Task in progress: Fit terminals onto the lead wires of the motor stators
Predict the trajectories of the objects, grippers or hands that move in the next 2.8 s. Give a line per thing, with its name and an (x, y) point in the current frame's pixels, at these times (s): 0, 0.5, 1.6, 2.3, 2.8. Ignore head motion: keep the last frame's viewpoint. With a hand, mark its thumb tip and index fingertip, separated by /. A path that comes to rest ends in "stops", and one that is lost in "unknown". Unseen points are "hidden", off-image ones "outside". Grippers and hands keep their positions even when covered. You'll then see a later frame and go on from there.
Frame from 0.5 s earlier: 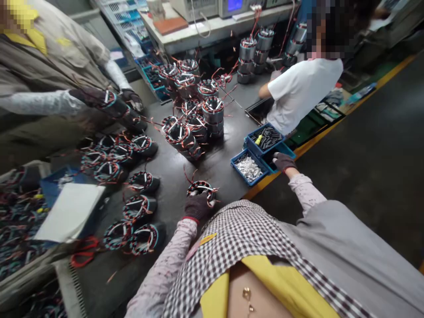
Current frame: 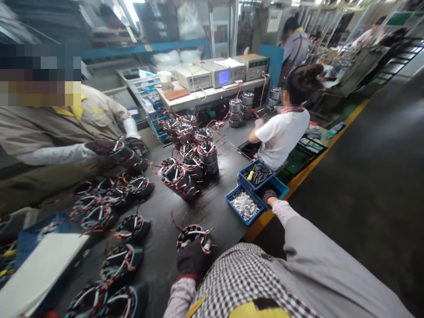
left hand: (208, 244)/(207, 240) (199, 238)/(198, 227) (195, 239)/(194, 236) (194, 241)/(195, 239) (193, 242)/(193, 240)

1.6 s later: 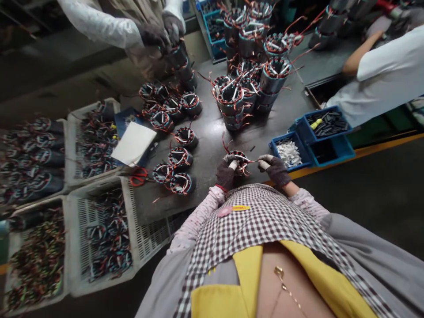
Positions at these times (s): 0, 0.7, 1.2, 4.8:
right hand: (256, 161)/(258, 161) (244, 166)/(246, 168) (244, 167)/(247, 168) (270, 171)/(267, 168)

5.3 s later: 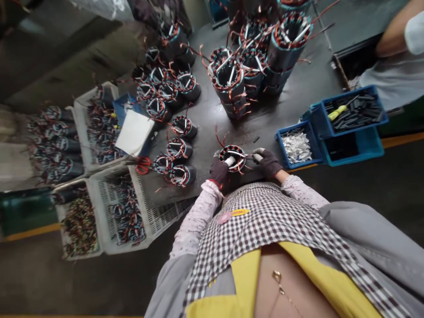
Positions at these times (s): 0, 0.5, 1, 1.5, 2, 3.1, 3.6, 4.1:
motor stator with red lead wires: (233, 161) (233, 160) (233, 160) (238, 159) (239, 159) (201, 165) stops
left hand: (228, 158)/(221, 151) (230, 159)/(222, 148) (228, 159)/(224, 148) (234, 158)/(230, 148) (248, 174)/(247, 165) (212, 170)/(206, 166) (246, 175)/(244, 165) (248, 171)/(243, 164)
right hand: (251, 155)/(252, 156) (247, 156)/(250, 157) (248, 161)/(248, 161) (240, 157)/(242, 150) (242, 144)/(240, 141) (252, 158)/(253, 148) (239, 156)/(237, 154) (236, 158)/(236, 158)

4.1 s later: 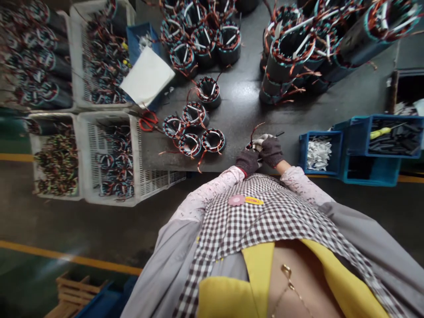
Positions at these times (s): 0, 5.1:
motor stator with red lead wires: (256, 151) (294, 167)
left hand: (260, 163)/(257, 155) (305, 216)/(302, 214)

